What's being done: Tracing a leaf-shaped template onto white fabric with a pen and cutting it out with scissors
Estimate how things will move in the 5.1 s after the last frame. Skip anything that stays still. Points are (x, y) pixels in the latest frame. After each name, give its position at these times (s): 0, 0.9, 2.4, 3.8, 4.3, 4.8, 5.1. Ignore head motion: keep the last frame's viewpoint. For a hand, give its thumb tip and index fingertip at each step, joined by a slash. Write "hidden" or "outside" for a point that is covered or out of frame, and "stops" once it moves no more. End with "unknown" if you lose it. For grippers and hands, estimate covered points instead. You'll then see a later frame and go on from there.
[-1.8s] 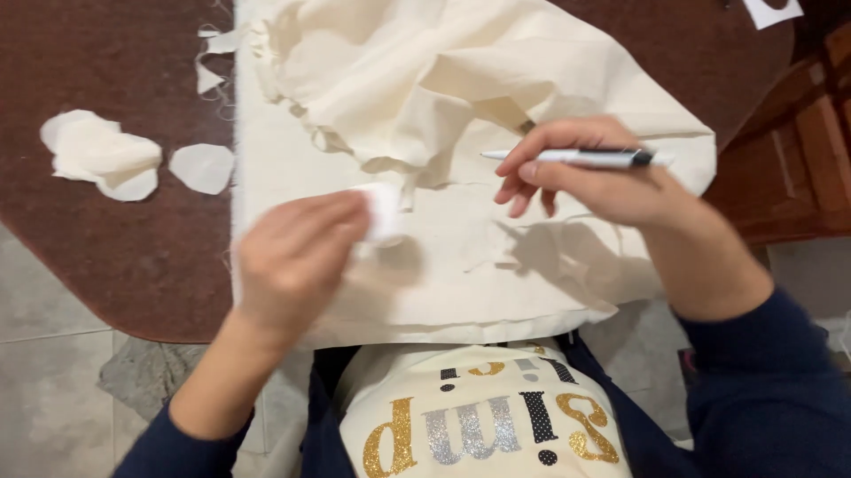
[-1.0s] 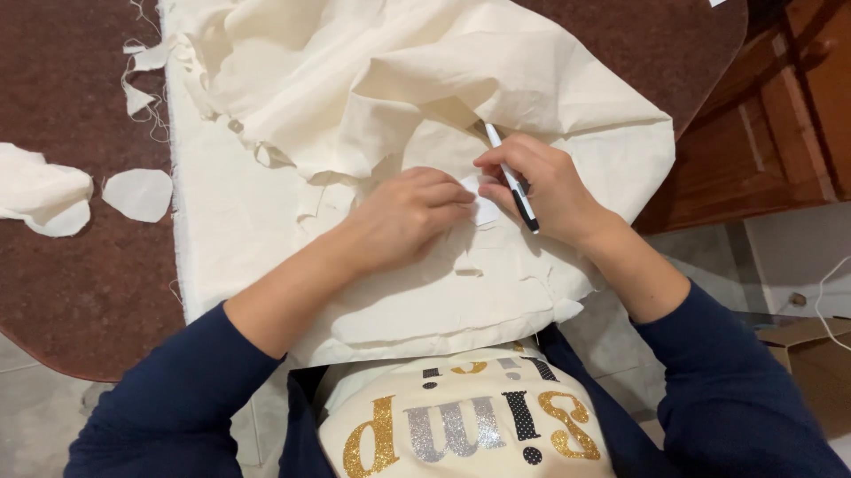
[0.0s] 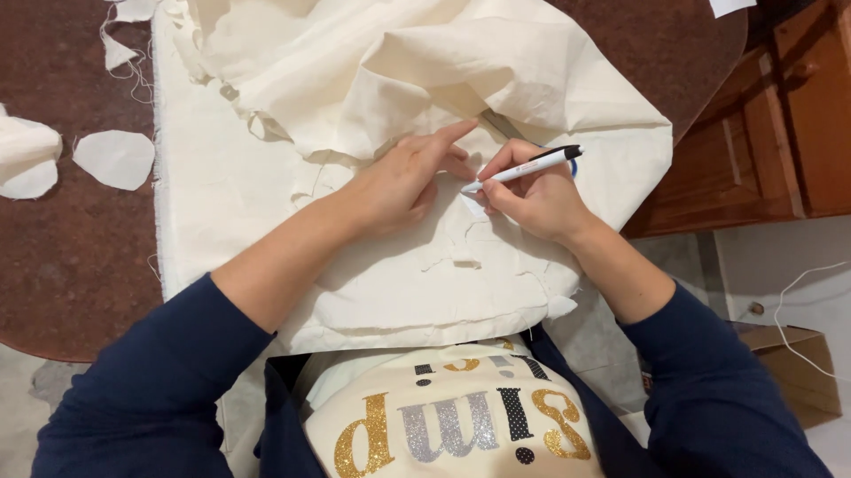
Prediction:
white and black pen: (523, 169) (526, 173) (522, 156) (562, 160) (564, 180) (561, 211) (565, 226)
white paper leaf template: (475, 197) (476, 189) (472, 190) (491, 187) stops
left hand: (426, 182)/(474, 125) (416, 180)/(470, 148) (433, 252)/(478, 211) (452, 253)/(492, 205) (454, 250)/(500, 200) (452, 250)/(501, 196) (458, 238)/(495, 199)
right hand: (483, 185)/(482, 177) (488, 195)/(487, 192) (485, 174)/(482, 163) (518, 164)/(522, 157) (527, 177)/(529, 170) (526, 201)/(525, 198) (528, 217)/(526, 215)

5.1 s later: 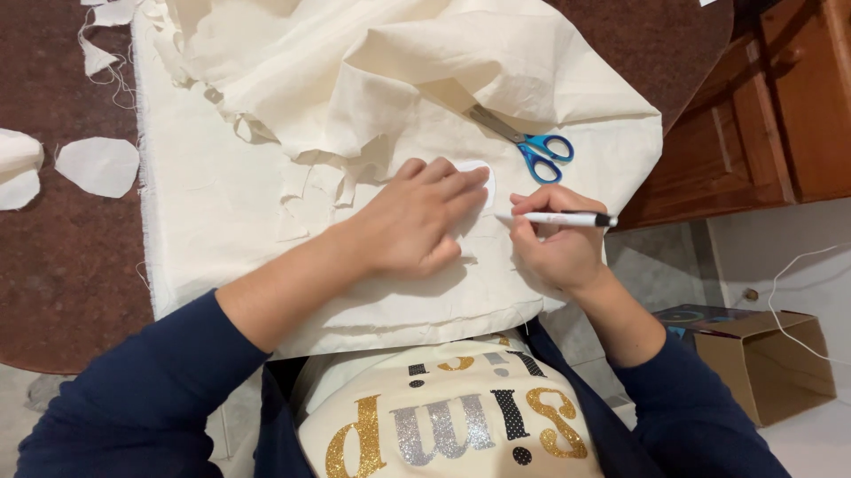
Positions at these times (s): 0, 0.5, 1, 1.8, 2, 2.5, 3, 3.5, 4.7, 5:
white and black pen: (556, 219) (596, 192) (373, 216) (302, 193) stops
white paper leaf template: (479, 183) (367, 186) (239, 190) (212, 186) stops
blue-handled scissors: (523, 141) (523, 141) (523, 141) (535, 138) (541, 146) (626, 187) (631, 246) (536, 240) stops
large cream fabric sheet: (376, 159) (376, 159) (376, 159) (376, 159) (437, 124) (439, 113) (447, 99) (446, 106) (437, 110) (434, 112)
left hand: (449, 235)/(486, 194) (468, 196)/(468, 185) (254, 221)/(243, 187) (453, 187)/(447, 164) (484, 175)/(474, 155) (496, 172)/(507, 132) (521, 178)/(531, 111) (529, 187)/(531, 111) stops
right hand: (519, 211)/(517, 210) (550, 177)/(556, 169) (399, 253)/(388, 213) (552, 170)/(564, 151) (556, 172)/(569, 157) (574, 204)/(574, 202) (577, 294)/(574, 269) (524, 261)/(512, 289) (520, 253)/(510, 288) (518, 257)/(512, 294)

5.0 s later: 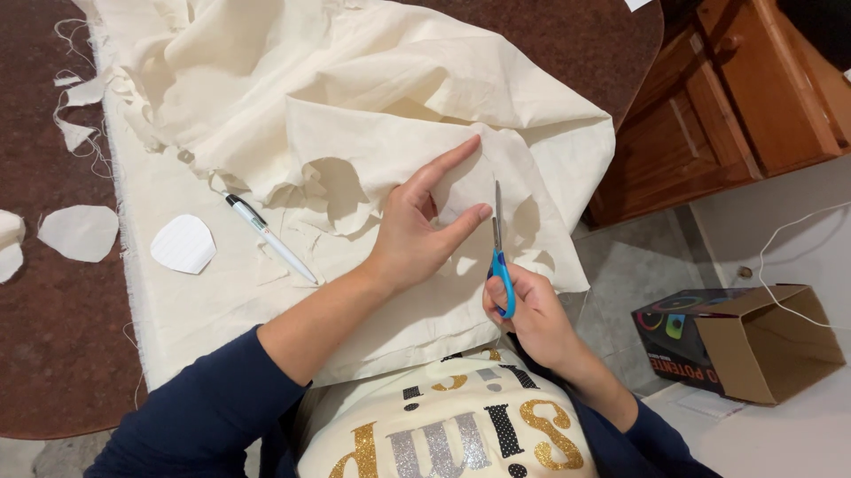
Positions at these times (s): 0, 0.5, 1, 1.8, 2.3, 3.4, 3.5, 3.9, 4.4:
blue-handled scissors: (499, 252) (501, 246) (503, 242) (507, 238) (503, 238) (508, 230) (508, 229) (498, 227) (497, 220)
left hand: (484, 210)/(470, 139) (486, 213)/(476, 142) (490, 218)/(483, 149) (491, 220)/(484, 148) (488, 206)/(480, 143) (487, 209)/(476, 131) (486, 209)/(474, 130) stops
right hand: (487, 272)/(488, 308) (489, 266)/(489, 300) (493, 261)/(488, 294) (500, 256)/(496, 287) (492, 259)/(496, 291) (499, 251)/(509, 282) (500, 251)/(510, 282) (494, 248)/(493, 273) (496, 243)/(495, 267)

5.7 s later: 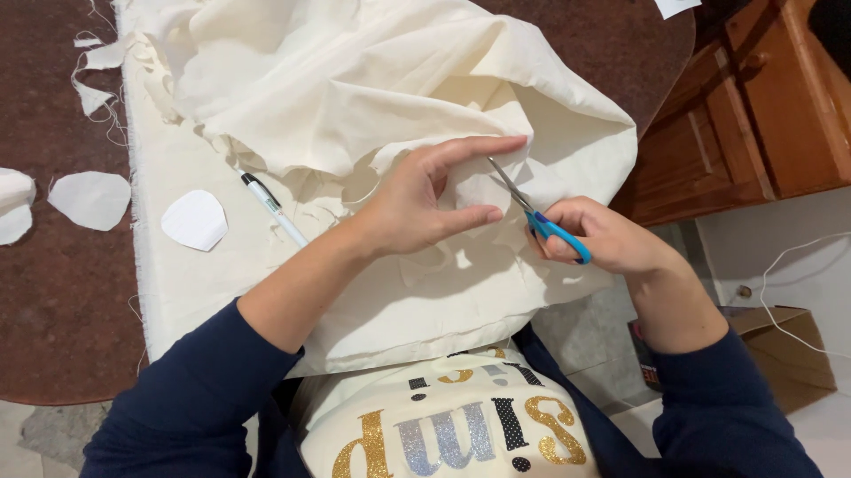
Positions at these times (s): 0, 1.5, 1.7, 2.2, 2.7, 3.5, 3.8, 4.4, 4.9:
blue-handled scissors: (533, 215) (534, 204) (533, 208) (524, 205) (521, 204) (531, 201) (510, 206) (487, 222) (480, 213)
large cream fabric sheet: (372, 149) (357, 149) (358, 149) (355, 151) (355, 152) (360, 148) (336, 136) (321, 146) (317, 151)
left hand: (503, 214)/(517, 136) (488, 185)/(498, 129) (490, 190)/(499, 132) (494, 188)/(498, 126) (495, 198)/(502, 132) (485, 229)/(515, 175) (438, 191)/(476, 162) (430, 215)/(455, 180) (432, 228)/(456, 191)
right hand: (541, 239)/(562, 257) (540, 235)/(567, 237) (537, 240)/(565, 239) (530, 239)/(556, 241) (527, 237)/(551, 238) (553, 228)/(580, 217) (530, 236)/(539, 230) (499, 257)/(509, 254) (496, 250)/(517, 238)

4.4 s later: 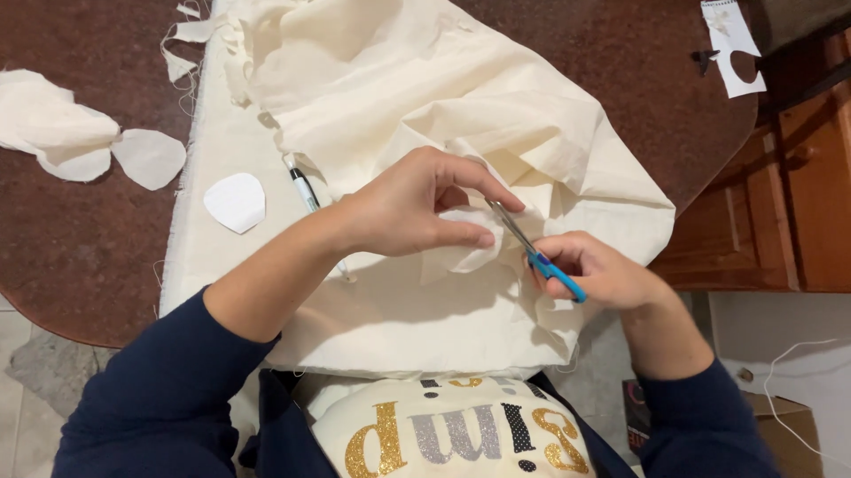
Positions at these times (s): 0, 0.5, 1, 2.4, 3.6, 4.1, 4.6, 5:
blue-handled scissors: (533, 254) (530, 244) (540, 243) (522, 250) (494, 248) (486, 253) (488, 253) (478, 253)
small cream fabric leaf: (468, 247) (461, 253) (459, 252) (443, 238) (419, 253) (418, 261) stops
left hand: (490, 236)/(523, 207) (489, 248)/(522, 219) (486, 260)/(524, 219) (449, 244)/(435, 195) (431, 257)/(402, 199) (442, 270)/(414, 205) stops
right hand: (541, 290)/(547, 289) (540, 282)/(560, 275) (560, 279)/(595, 259) (538, 282)/(548, 283) (518, 279)/(543, 266) (510, 285)/(533, 267) (510, 284)/(537, 266) (503, 285)/(531, 268)

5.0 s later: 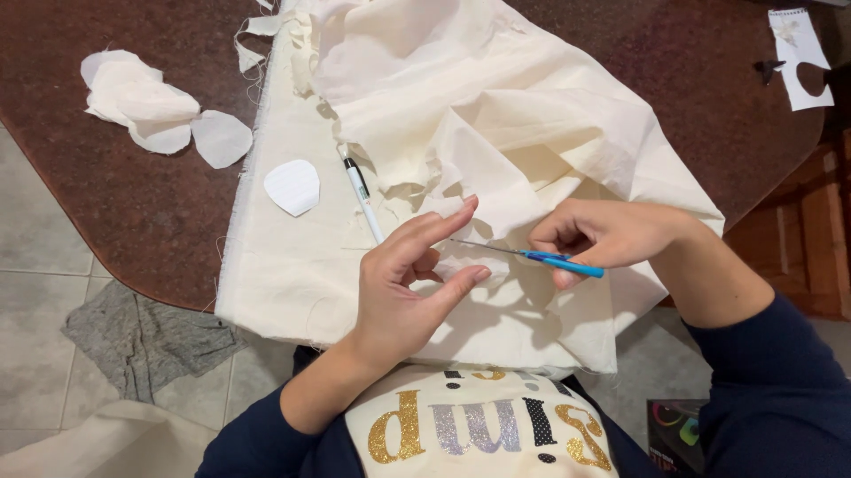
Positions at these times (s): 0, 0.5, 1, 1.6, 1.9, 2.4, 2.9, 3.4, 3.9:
blue-handled scissors: (523, 254) (520, 254) (523, 255) (515, 261) (511, 264) (504, 267) (643, 263) (680, 292) (616, 290)
large cream fabric sheet: (459, 161) (459, 162) (459, 163) (460, 164) (461, 165) (464, 166) (490, 178) (490, 178) (501, 175)
small cream fabric leaf: (468, 259) (468, 261) (470, 262) (473, 268) (474, 272) (482, 281) (320, 296) (299, 211) (281, 141)
left hand: (487, 267)/(467, 204) (487, 267)/(467, 204) (492, 269)/(471, 203) (496, 274)/(476, 207) (501, 283)/(479, 209) (505, 290)/(486, 213) (384, 281)/(381, 242) (354, 165)/(349, 137) (472, 189)/(493, 150)
right hand: (547, 286)/(575, 272) (545, 287)/(573, 272) (547, 288)/(577, 270) (538, 294)/(567, 274) (538, 297)/(564, 275) (524, 305)/(550, 281) (656, 310)/(621, 304) (679, 338)/(636, 338) (592, 300)/(602, 264)

